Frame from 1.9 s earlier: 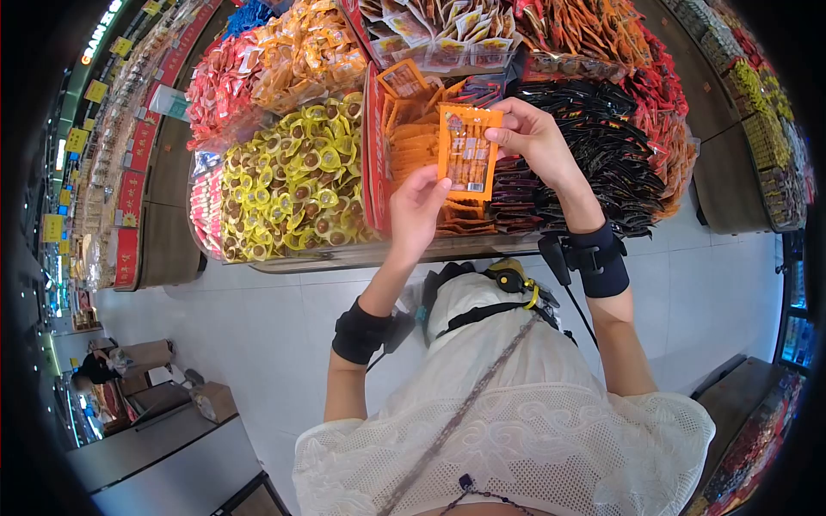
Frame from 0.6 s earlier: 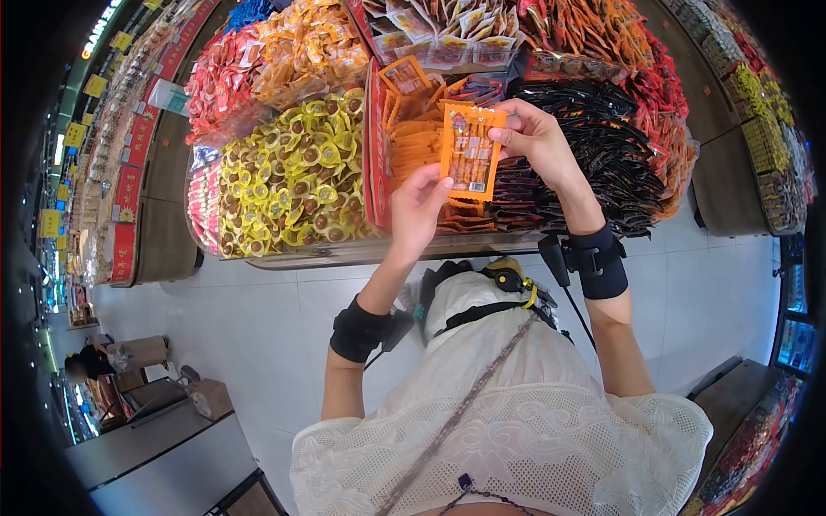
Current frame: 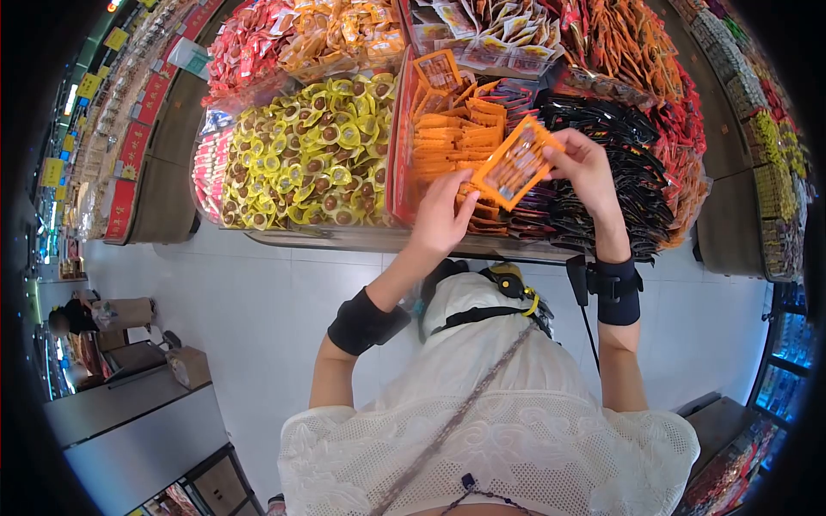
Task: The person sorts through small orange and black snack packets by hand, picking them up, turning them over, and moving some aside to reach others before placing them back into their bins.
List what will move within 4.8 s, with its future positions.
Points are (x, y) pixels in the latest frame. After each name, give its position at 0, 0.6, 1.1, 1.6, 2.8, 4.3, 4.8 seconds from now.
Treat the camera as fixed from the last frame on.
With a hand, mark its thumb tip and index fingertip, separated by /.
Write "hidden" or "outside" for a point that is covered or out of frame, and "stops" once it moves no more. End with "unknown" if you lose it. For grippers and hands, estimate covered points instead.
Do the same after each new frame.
orange snack packet: (518, 164) (474, 107) (438, 137) (429, 147) hidden hidden hidden
orange snack packet: hidden hidden hidden hidden (491, 127) (492, 163) (490, 160)
left hand: (477, 196)/(465, 174) (477, 170)/(445, 146) (474, 184)/(447, 155) (475, 184)/(444, 151) (476, 169)/(456, 138) (472, 184)/(472, 175) (472, 182)/(470, 171)
right hand: (546, 148)/(541, 144) (497, 104)/(501, 105) (449, 130)/(454, 125) (446, 145)/(446, 143) (516, 97)/(519, 97) (519, 133)/(521, 138) (520, 131)/(521, 136)

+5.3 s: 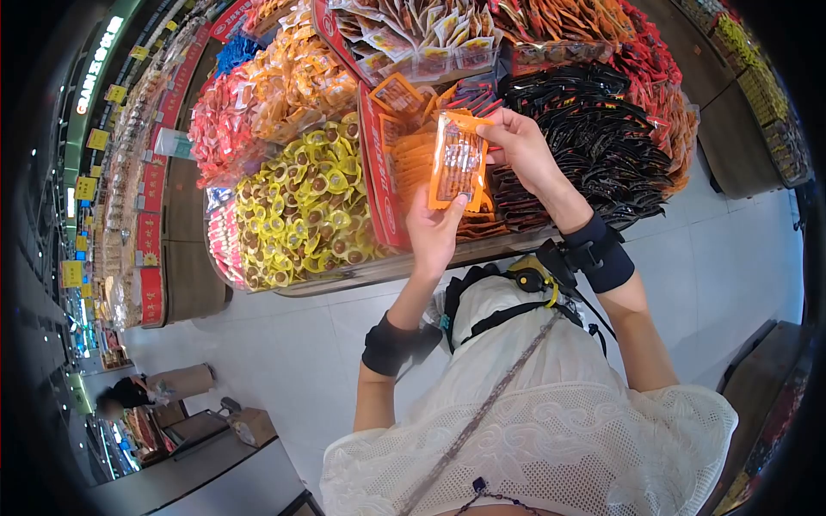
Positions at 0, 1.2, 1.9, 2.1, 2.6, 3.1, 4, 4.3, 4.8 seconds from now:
orange snack packet: (458, 161) (484, 107) (467, 121) (454, 139) (454, 154) hidden hidden hidden hidden
left hand: (463, 196)/(452, 180) (482, 169)/(449, 148) (479, 188)/(461, 168) (478, 190)/(463, 170) (477, 191)/(464, 169) (474, 186)/(455, 161) (476, 178)/(453, 151) (477, 178)/(448, 151) (462, 194)/(443, 170)
right hand: (479, 126)/(483, 129) (506, 100)/(507, 101) (485, 110)/(488, 106) (470, 125)/(470, 120) (469, 148)/(469, 143) (454, 141)/(456, 135) (446, 141)/(443, 134) (423, 124)/(416, 116) (397, 109)/(395, 105)

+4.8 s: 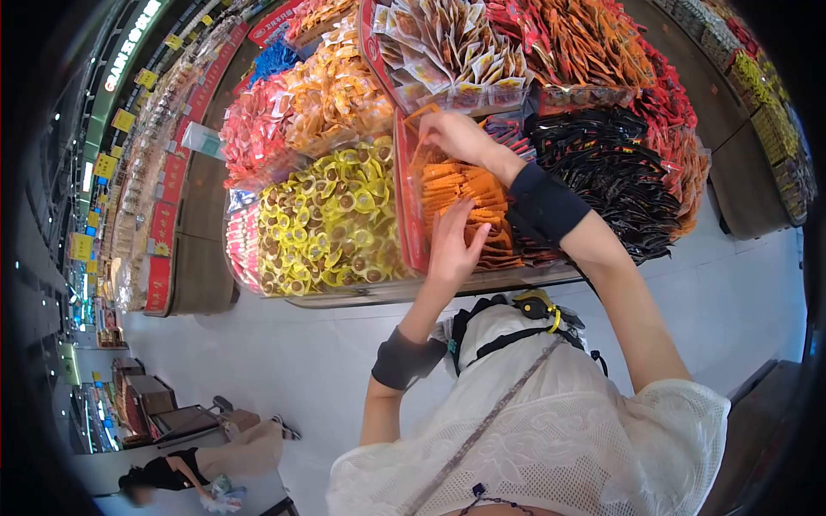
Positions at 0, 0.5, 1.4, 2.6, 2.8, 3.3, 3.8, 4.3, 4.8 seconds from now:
orange snack packet: (423, 137) (456, 161) (479, 214) (500, 222) (512, 161) (501, 146) (455, 140) (436, 179) (436, 184)
left hand: (485, 226)/(470, 202) (452, 182)/(458, 172) (464, 205)/(471, 206) (485, 217)/(486, 215) (482, 196)/(456, 178) (480, 180)/(447, 172) (485, 208)/(455, 192) stops
right hand: (431, 139)/(430, 136) (490, 169)/(487, 169) (495, 187)/(484, 184) (518, 201)/(515, 196) (535, 152)/(536, 153) (526, 137)/(525, 138) (471, 134)/(473, 132) (451, 171)/(449, 167) (453, 176)/(451, 176)

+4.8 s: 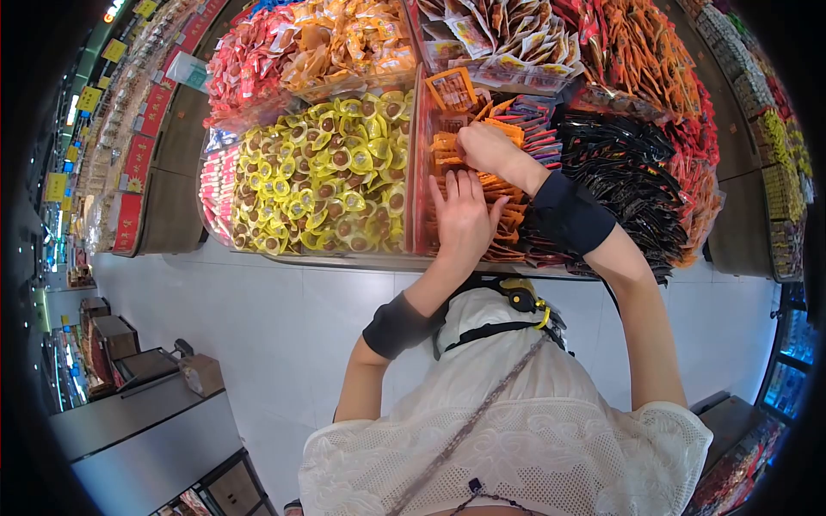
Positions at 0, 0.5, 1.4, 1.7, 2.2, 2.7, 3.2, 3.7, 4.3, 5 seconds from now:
left hand: (501, 197)/(472, 173) (499, 198)/(472, 172) (499, 189)/(468, 162) (497, 193)/(467, 165) (497, 193)/(467, 165) (497, 192)/(467, 163) (505, 182)/(462, 144) (507, 182)/(465, 154) stops
right hand: (469, 152)/(466, 152) (452, 138)/(451, 135) (453, 129)/(453, 127) (457, 134)/(456, 129) (456, 136)/(458, 135) (467, 139)/(460, 140) (479, 148)/(469, 155) (493, 102)/(483, 95) (518, 96)/(509, 91) (509, 87)/(508, 85)

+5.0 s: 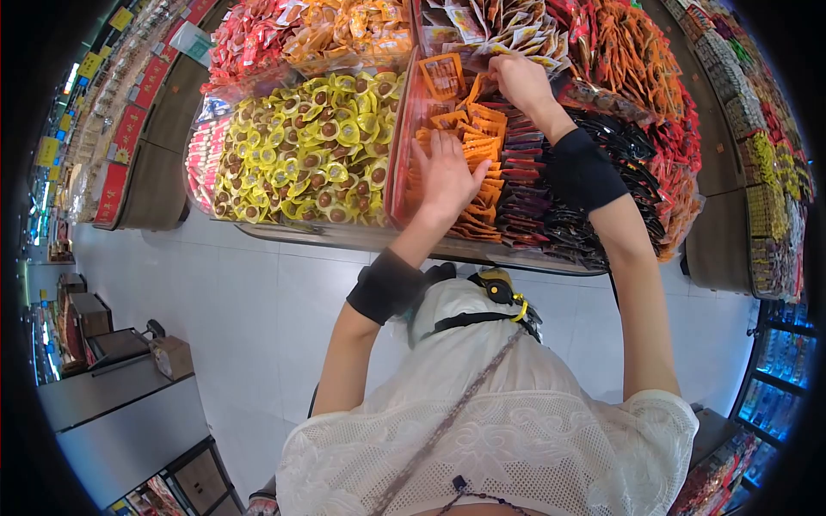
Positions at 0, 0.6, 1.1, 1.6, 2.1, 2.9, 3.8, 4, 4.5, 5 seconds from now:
orange snack packet: (478, 90) (484, 82) (493, 96) (456, 114) (438, 126) hidden hidden hidden hidden hidden
right hand: (498, 74)/(496, 72) (510, 60)/(513, 63) (509, 73)/(511, 70) (459, 96)/(464, 89) (436, 124)/(435, 118) (454, 125)/(446, 123) (448, 118)/(449, 118) (447, 117)/(448, 119) (453, 112)/(453, 110) (464, 104)/(461, 103)

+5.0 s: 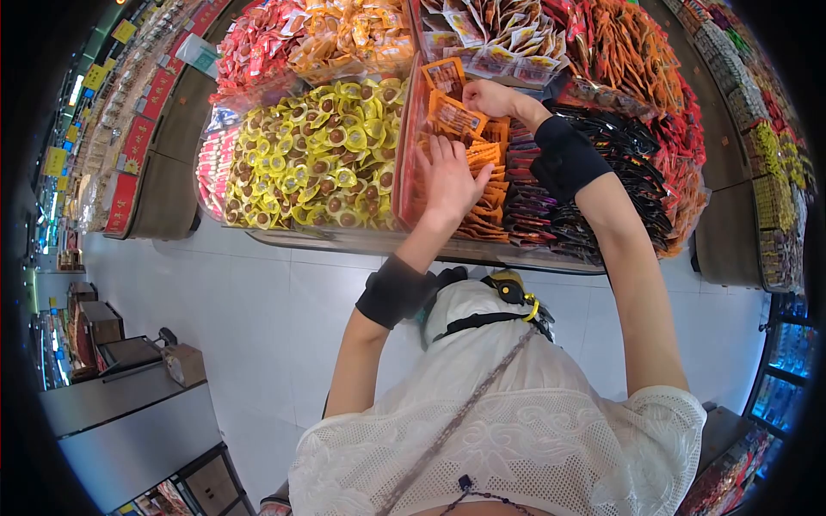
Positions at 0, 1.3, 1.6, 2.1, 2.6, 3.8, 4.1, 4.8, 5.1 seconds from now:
orange snack packet: (457, 117) (437, 121) (443, 114) (443, 131) hidden hidden hidden hidden hidden
right hand: (467, 106)/(465, 106) (434, 119)/(440, 114) (442, 101)/(440, 88) (442, 125)/(445, 121) (445, 131)/(444, 128) (472, 99)/(465, 97) (451, 119)/(451, 117) (450, 100)/(453, 94) (450, 105)/(454, 99)

